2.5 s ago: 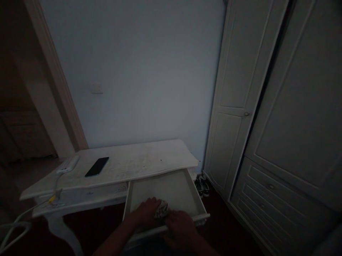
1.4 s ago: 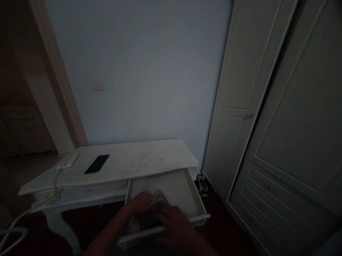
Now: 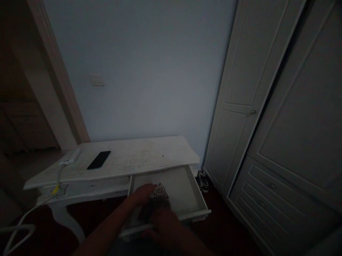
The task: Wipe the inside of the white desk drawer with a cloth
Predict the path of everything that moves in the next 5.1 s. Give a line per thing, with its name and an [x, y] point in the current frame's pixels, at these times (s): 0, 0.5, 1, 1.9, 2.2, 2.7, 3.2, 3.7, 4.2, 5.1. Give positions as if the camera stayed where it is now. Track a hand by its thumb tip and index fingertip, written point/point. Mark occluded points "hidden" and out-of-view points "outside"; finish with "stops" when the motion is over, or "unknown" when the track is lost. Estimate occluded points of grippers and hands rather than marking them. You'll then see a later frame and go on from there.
brown and white patterned cloth: [157, 199] [157, 198] [156, 191] [158, 195] [153, 190] [155, 195] [154, 197] [152, 202] [152, 196] [172, 180]
left hand: [153, 202]/[158, 192] [151, 202]/[156, 192] [151, 197]/[154, 188] [152, 193]/[146, 173] [151, 189]/[150, 183] [147, 186]/[147, 179] [148, 184]/[148, 182] unknown
right hand: [142, 237]/[148, 224] [141, 226]/[150, 211] [151, 210]/[155, 197] [156, 200]/[152, 186] [158, 195]/[155, 186] [156, 205]/[153, 191] [156, 193]/[157, 188] [153, 194]/[150, 195] [156, 202]/[158, 190] [171, 183]/[173, 174]

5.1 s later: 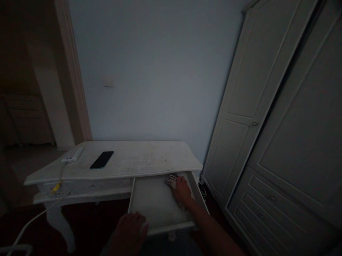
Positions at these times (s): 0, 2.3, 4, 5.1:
brown and white patterned cloth: [174, 185] [178, 191] [140, 205] hidden
right hand: [172, 188]/[175, 179] [181, 196]/[178, 184] [140, 214]/[137, 201] unknown

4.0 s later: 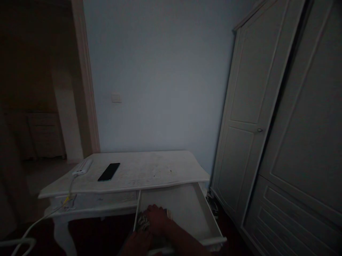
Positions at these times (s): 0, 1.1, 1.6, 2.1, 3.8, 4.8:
brown and white patterned cloth: [145, 221] hidden [186, 204] [187, 203] hidden [130, 254]

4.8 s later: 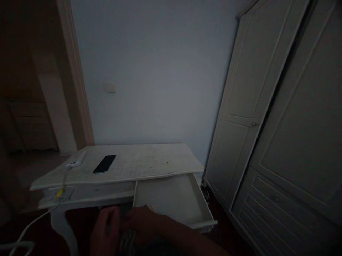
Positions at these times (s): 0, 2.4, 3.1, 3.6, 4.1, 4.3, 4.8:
brown and white patterned cloth: [128, 238] hidden hidden [182, 201] [171, 192] [197, 193] [150, 208]
white desk drawer: [171, 203] hidden [169, 205] [167, 206] [165, 201] [167, 196] [169, 194]

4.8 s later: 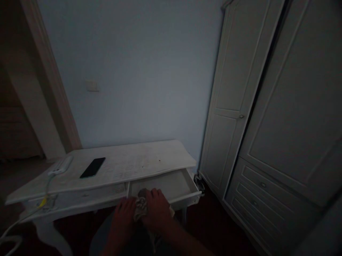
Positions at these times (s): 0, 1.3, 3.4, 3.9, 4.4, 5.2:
brown and white patterned cloth: [142, 207] [141, 230] [193, 212] [144, 210] [185, 194] [183, 198]
left hand: [135, 215]/[140, 203] [135, 202]/[142, 209] [148, 213]/[148, 205] [136, 197]/[141, 187] [134, 220]/[139, 210] [134, 211]/[138, 212]
right hand: [144, 214]/[144, 194] [138, 234]/[135, 228] [198, 210]/[192, 198] [144, 215]/[143, 198] [179, 194]/[178, 187] [182, 202]/[179, 189]

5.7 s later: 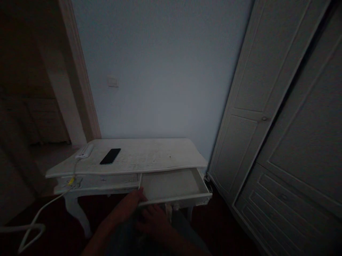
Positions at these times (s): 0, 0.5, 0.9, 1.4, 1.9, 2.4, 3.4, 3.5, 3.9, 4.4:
brown and white patterned cloth: [167, 212] [164, 215] [156, 228] [172, 207] [203, 205] [192, 212] [194, 213] [199, 216] [184, 220] [194, 205]
left hand: [143, 189]/[146, 201] [143, 189]/[145, 202] [144, 194]/[146, 202] [146, 200]/[146, 204] [160, 202]/[156, 202] [159, 206]/[163, 201] [167, 208]/[167, 201] [167, 208]/[166, 202] [168, 207]/[166, 202] [168, 198]/[167, 202]
right hand: [137, 229]/[136, 224] [132, 227]/[130, 220] [151, 225]/[151, 216] [175, 216]/[171, 201] [208, 209]/[202, 195] [195, 213]/[188, 204] [196, 211]/[190, 202] [200, 211]/[195, 205] [182, 214]/[182, 212] [198, 204]/[194, 196]

